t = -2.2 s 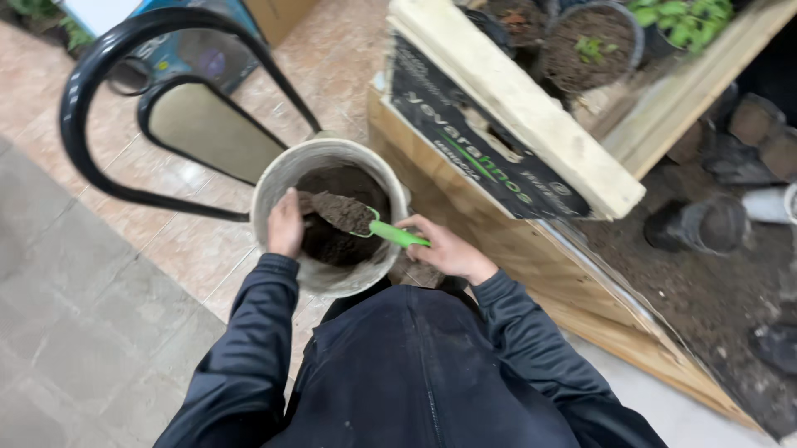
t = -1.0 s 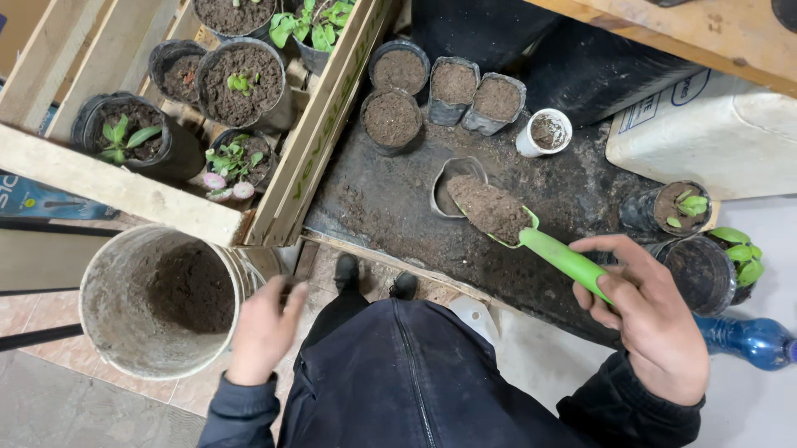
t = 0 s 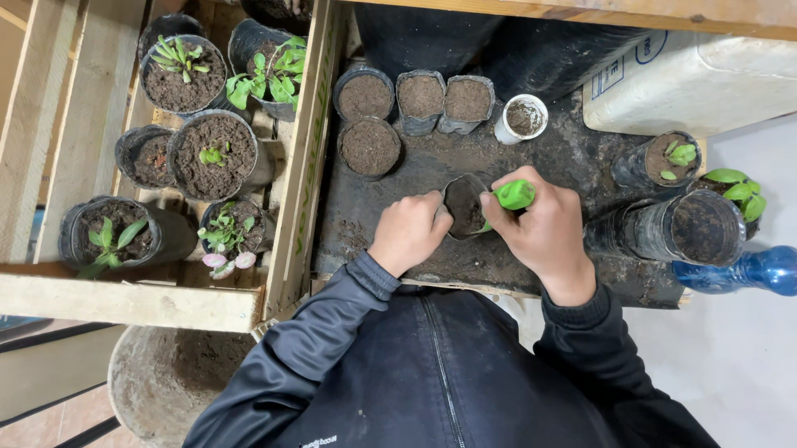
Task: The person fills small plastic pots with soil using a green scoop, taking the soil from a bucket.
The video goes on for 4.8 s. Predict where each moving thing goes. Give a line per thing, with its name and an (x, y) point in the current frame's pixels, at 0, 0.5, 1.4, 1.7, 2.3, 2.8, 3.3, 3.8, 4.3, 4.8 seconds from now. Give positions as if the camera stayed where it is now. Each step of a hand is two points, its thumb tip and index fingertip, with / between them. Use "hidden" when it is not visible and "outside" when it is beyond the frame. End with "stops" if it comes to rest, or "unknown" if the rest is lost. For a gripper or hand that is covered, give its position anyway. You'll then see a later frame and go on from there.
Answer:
green garden scoop: (498, 203) (492, 193) (487, 200) (482, 203) (479, 200) (561, 235) (364, 351) (233, 346) (261, 342) (248, 372)
small black plastic pot: (464, 207) (460, 206) (451, 203) stops
left hand: (446, 210)/(434, 218) (435, 215)/(430, 223) (428, 207)/(424, 220) (424, 208)/(422, 226) (428, 213)/(430, 235) (399, 248)/(404, 277) (260, 374)/(249, 357) (235, 391)/(232, 381) (241, 402)/(238, 395) (231, 409)/(227, 403)
right hand: (484, 193)/(498, 192) (480, 158)/(492, 182) (479, 167)/(484, 187) (468, 177)/(473, 191) (479, 184)/(480, 191) (712, 256)/(654, 235) (450, 356)/(421, 306) (242, 348)/(234, 343) (274, 345)/(282, 342) (267, 388)/(277, 378)

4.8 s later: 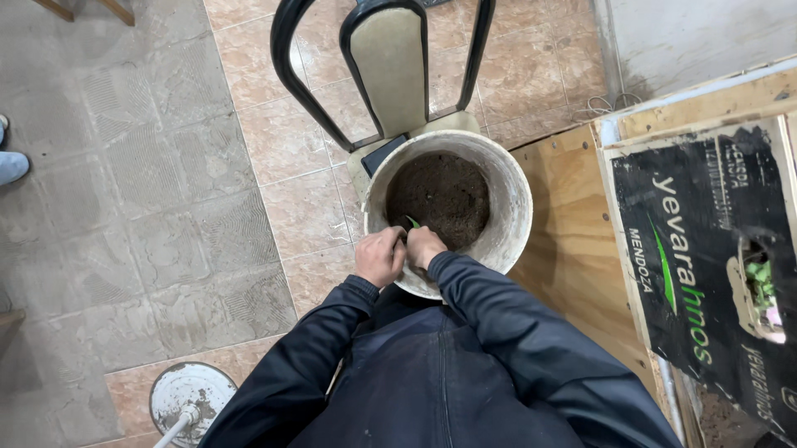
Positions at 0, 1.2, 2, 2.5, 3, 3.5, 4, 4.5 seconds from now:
green garden scoop: (413, 224) (481, 254) (533, 350) outside outside outside outside outside
left hand: (400, 240)/(403, 234) (438, 192)/(433, 198) (441, 190)/(426, 186) (496, 278)/(466, 275) outside outside outside outside
right hand: (409, 251)/(416, 252) (506, 277)/(492, 264) (562, 397)/(550, 362) outside outside outside outside outside

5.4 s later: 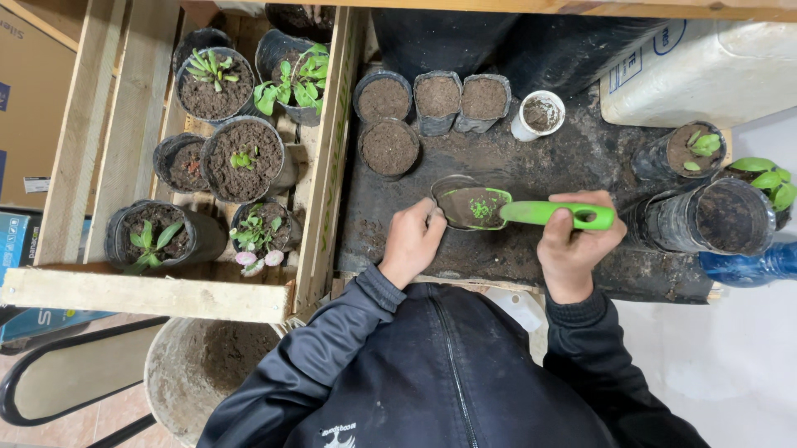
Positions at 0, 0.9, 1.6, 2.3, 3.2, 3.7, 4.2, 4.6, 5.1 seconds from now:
green garden scoop: (513, 212) (503, 223) (496, 228) (495, 223) (497, 226) (499, 241) (496, 230) (491, 225) (495, 231)
left hand: (437, 211)/(432, 228) (428, 206)/(419, 229) (439, 225)/(430, 251) (446, 228)/(441, 252) (434, 221)/(431, 246) (438, 209)/(426, 237) (430, 211)/(425, 236) (430, 214)/(426, 239) (427, 202)/(419, 228)
right hand: (561, 205)/(552, 199) (542, 219)/(536, 211) (524, 223)/(527, 216) (527, 221)/(529, 213) (526, 227)/(532, 217) (524, 242)/(529, 234) (527, 236)/(533, 223) (513, 220)/(519, 213) (523, 234)/(529, 225)

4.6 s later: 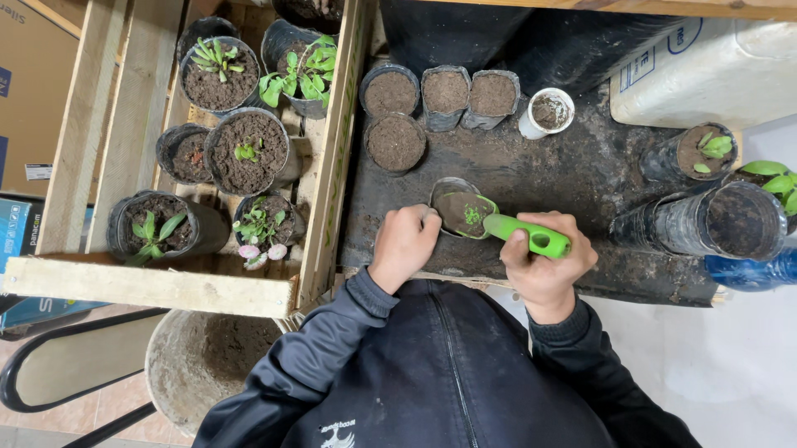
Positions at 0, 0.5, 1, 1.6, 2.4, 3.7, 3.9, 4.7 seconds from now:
right hand: (517, 221)/(523, 214) (527, 235)/(533, 226) (526, 229)/(529, 221) (524, 231)/(528, 222) (543, 229)/(548, 217) (531, 223)/(534, 215) (530, 222)/(535, 212) (524, 229)/(531, 218)

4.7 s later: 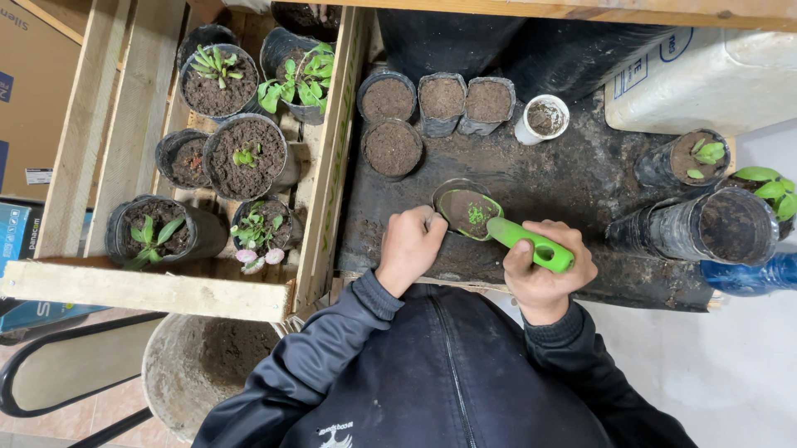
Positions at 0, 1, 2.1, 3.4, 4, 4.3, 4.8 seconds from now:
green garden scoop: (498, 229) (501, 218) (494, 219) (490, 216) (498, 218) (494, 216) (488, 214)
small black plastic pot: (461, 205) (463, 201) (462, 196) (451, 194) stops
left hand: (436, 219)/(428, 240) (434, 216)/(429, 241) (431, 196)/(417, 222) (427, 204)/(418, 228) (420, 202)/(417, 228) (429, 210)/(423, 233) (422, 206)/(421, 229)
right hand: (521, 233)/(528, 223) (529, 219)/(533, 211) (518, 218)/(524, 212) (515, 216)/(520, 208) (527, 221)/(533, 211) (534, 217)/(534, 206) (521, 215)/(521, 206)

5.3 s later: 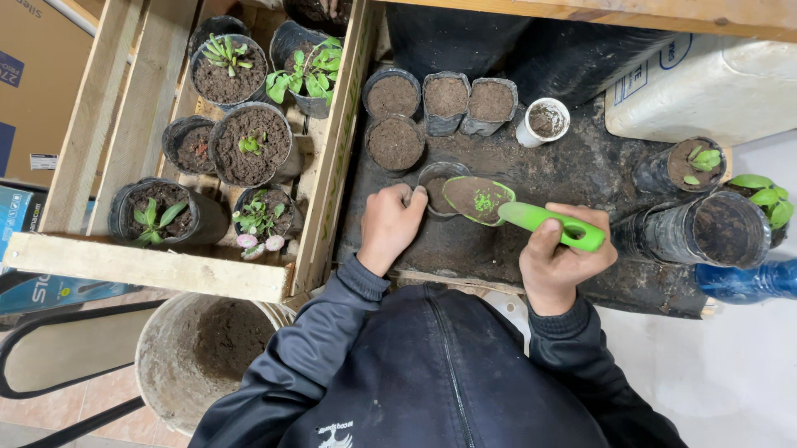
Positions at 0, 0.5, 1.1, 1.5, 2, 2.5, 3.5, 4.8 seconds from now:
green garden scoop: (513, 213) (491, 199) (573, 213) (510, 271) (278, 357) (267, 318) (271, 345) (258, 325)
left hand: (415, 189)/(412, 217) (422, 201)/(423, 223) (427, 217)/(427, 241) (427, 290)/(431, 267) (274, 356)/(269, 356) (197, 395)/(178, 399) (189, 402)/(180, 400) (248, 327)/(228, 316)
right hand: (555, 216)/(555, 207) (522, 194)/(518, 191) (703, 235)/(662, 221) (642, 269)/(598, 251) (303, 355)/(298, 326) (280, 319)/(267, 306) (274, 345)/(285, 329) (281, 314)/(294, 314)

